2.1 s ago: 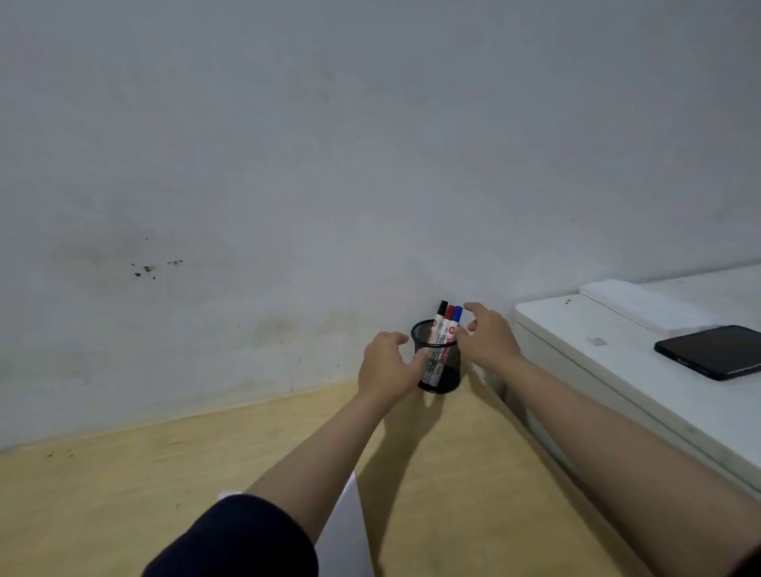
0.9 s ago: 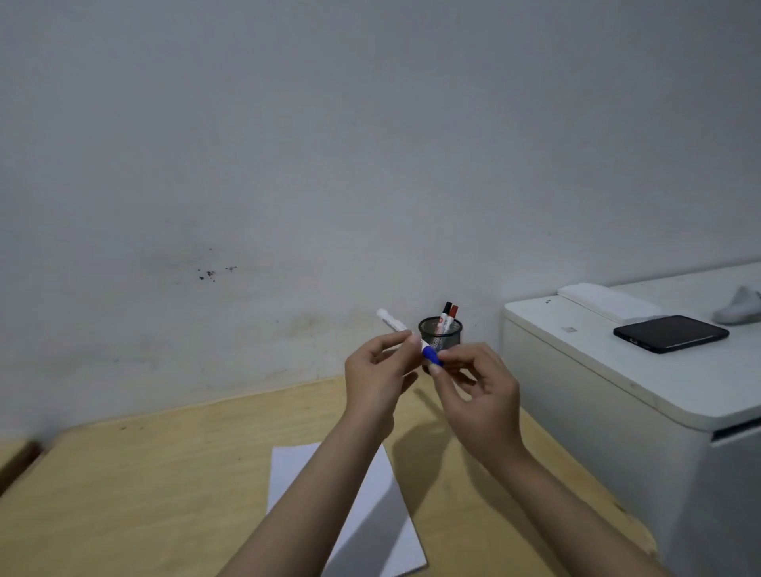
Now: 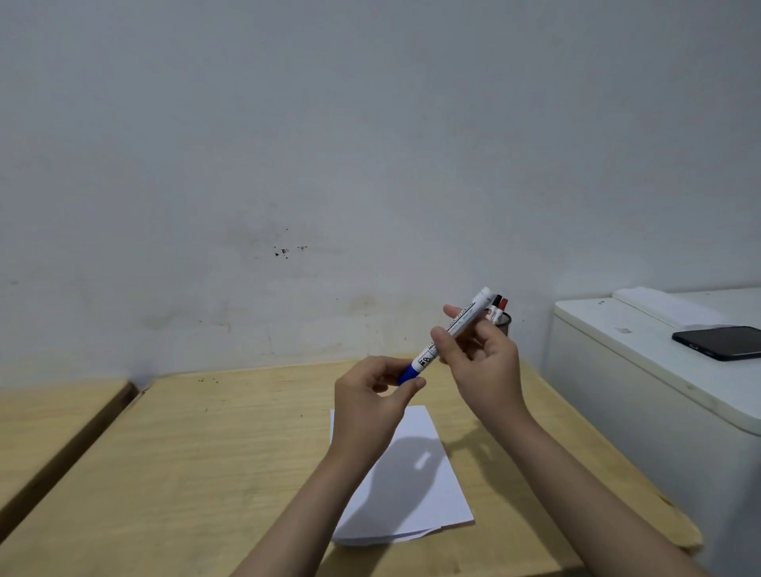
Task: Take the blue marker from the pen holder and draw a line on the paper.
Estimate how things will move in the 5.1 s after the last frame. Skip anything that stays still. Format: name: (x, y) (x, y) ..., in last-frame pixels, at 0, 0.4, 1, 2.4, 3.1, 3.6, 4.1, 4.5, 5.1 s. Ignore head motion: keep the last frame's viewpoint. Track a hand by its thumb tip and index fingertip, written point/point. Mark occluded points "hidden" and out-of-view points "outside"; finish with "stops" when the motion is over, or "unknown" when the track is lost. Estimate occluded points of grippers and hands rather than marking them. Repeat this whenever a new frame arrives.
blue marker: (449, 332) (438, 343) (426, 373) (375, 395) (370, 396) (378, 394) (392, 376) (407, 374) (424, 339)
blue marker cap: (408, 375) (389, 388) (299, 424) (301, 420) (301, 420) (308, 410) (317, 398) (344, 393) (370, 347)
left hand: (423, 380)/(421, 365) (388, 394)/(397, 389) (296, 432)/(304, 424) (345, 461)/(336, 449) (346, 458)/(335, 449) (328, 430)/(324, 420) (316, 406)/(318, 394) (343, 398)/(349, 384) (375, 354)/(377, 340)
right hand: (433, 330)/(441, 313) (414, 347)/(413, 354) (406, 376)/(402, 369) (348, 392)/(360, 399) (344, 398)/(356, 402) (350, 389)/(363, 398) (359, 365)/(370, 379) (362, 364)/(382, 381) (400, 370)/(397, 380)

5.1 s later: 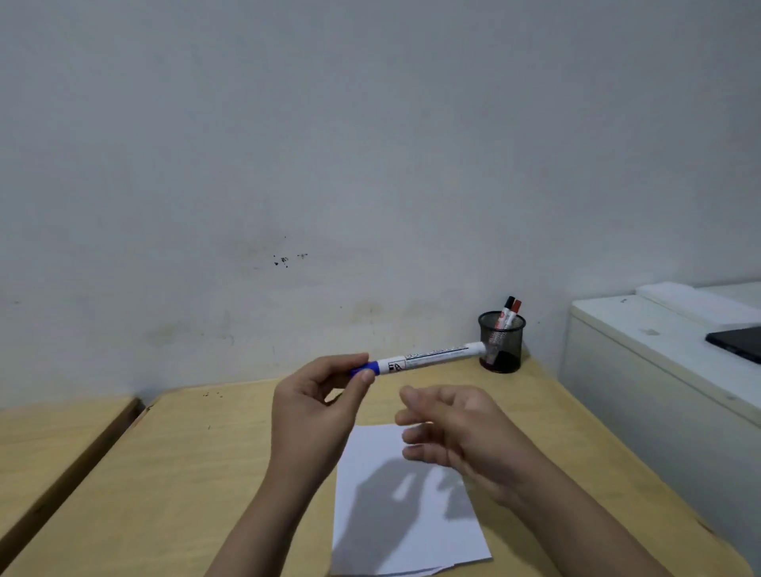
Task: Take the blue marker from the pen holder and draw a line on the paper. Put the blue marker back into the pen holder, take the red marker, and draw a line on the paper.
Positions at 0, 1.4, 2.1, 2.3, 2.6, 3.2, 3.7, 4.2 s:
blue marker: (424, 358) (510, 329) stops
red marker: (507, 326) hidden (487, 311) (467, 312) (466, 338) (462, 340) (435, 374) (414, 395)
blue marker cap: (366, 369) (523, 306) (516, 306) stops
red marker cap: (516, 306) (516, 306) (496, 325) (461, 357) (423, 376) (383, 396) (337, 418) (301, 435)
left hand: (372, 376)/(373, 361) (500, 322)/(482, 321) (492, 310)/(493, 319) (470, 325)/(474, 324) (449, 381)/(441, 368) (376, 399)/(386, 402) (295, 447)/(304, 439) (309, 442)/(303, 429)
right hand: (398, 395)/(397, 404) (510, 303)/(525, 305) (494, 329)/(495, 312) (497, 326)/(494, 304) (462, 321)/(459, 315) (424, 347)/(423, 356) (401, 383)/(398, 388) (366, 398)/(386, 401)

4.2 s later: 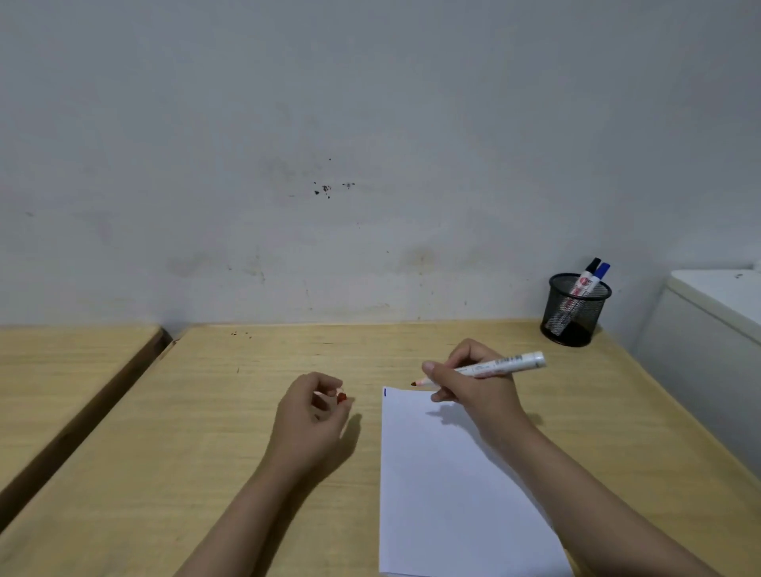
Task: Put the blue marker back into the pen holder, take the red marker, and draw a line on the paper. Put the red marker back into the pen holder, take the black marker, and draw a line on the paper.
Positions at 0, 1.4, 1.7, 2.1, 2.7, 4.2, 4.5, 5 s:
red marker: (483, 370) (427, 374) (440, 369) (444, 365) (483, 357) (589, 341) (663, 243) (602, 291)
red marker cap: (341, 397) (341, 395) (341, 395) (352, 400) (395, 374) (565, 318) (700, 205) (624, 271)
left hand: (350, 405)/(345, 391) (393, 445)/(389, 430) (391, 434)/(384, 425) (350, 401)/(356, 395) (389, 385)/(390, 368) (565, 319)/(567, 293) (582, 286)/(563, 268) (583, 281)/(561, 284)
right hand: (424, 368)/(450, 374) (393, 380)/(407, 384) (401, 365)/(419, 375) (400, 349)/(420, 364) (414, 342)/(437, 365) (573, 345)/(577, 294) (668, 229)/(705, 192) (608, 274)/(623, 271)

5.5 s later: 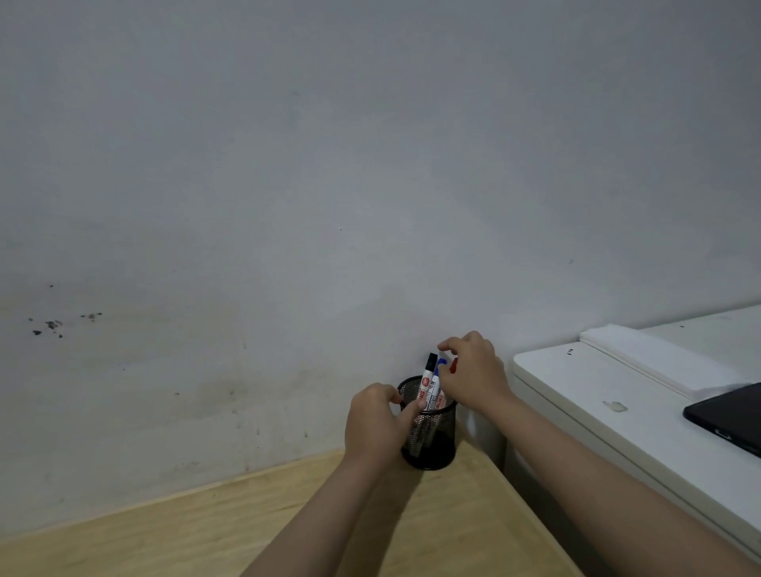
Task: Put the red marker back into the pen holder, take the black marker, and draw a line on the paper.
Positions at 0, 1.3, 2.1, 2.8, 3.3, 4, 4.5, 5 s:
black marker: (423, 389) (276, 452) outside (230, 561) (229, 568) (243, 567) outside outside
black marker cap: (432, 362) (213, 562) outside outside outside outside outside outside
left hand: (422, 394)/(401, 395) (235, 527)/(259, 502) outside outside outside outside outside outside
right hand: (444, 363)/(438, 346) (285, 443)/(303, 444) outside outside outside outside outside outside

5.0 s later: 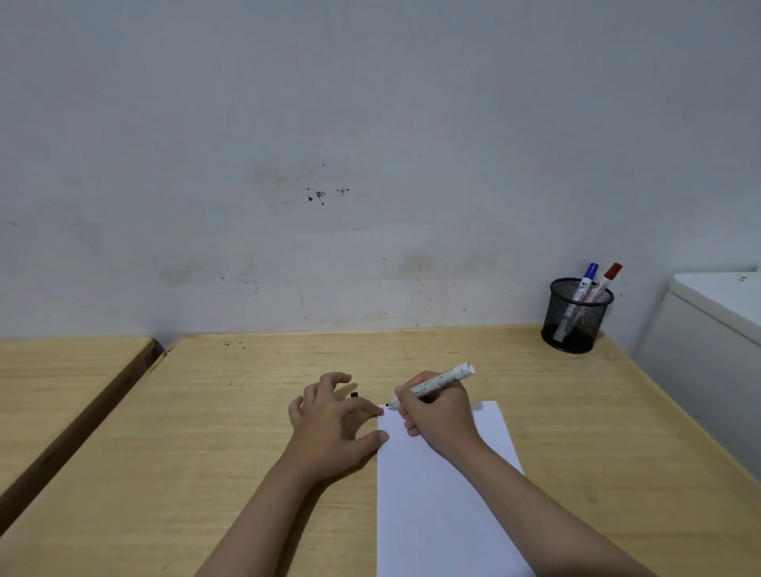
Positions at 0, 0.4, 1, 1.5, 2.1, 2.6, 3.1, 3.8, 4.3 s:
black marker: (433, 385) (426, 388) (436, 384) (439, 380) (434, 377) (469, 363) (552, 366) (678, 264) (611, 286)
black marker cap: (354, 395) (354, 395) (356, 391) (358, 388) (369, 389) (378, 376) (447, 374) (702, 219) (631, 261)
left hand: (388, 434)/(381, 409) (388, 435)/(378, 412) (390, 435)/(381, 408) (355, 396)/(359, 386) (366, 400)/(369, 386) (376, 402)/(367, 376) (458, 386)/(441, 377) (590, 275)/(569, 262) (584, 294)/(568, 289)
right hand: (399, 389)/(404, 399) (396, 393)/(401, 405) (403, 392)/(406, 400) (403, 378)/(397, 377) (395, 379)/(390, 381) (415, 383)/(417, 362) (511, 386)/(480, 378) (666, 261)/(715, 201) (613, 274)/(633, 258)

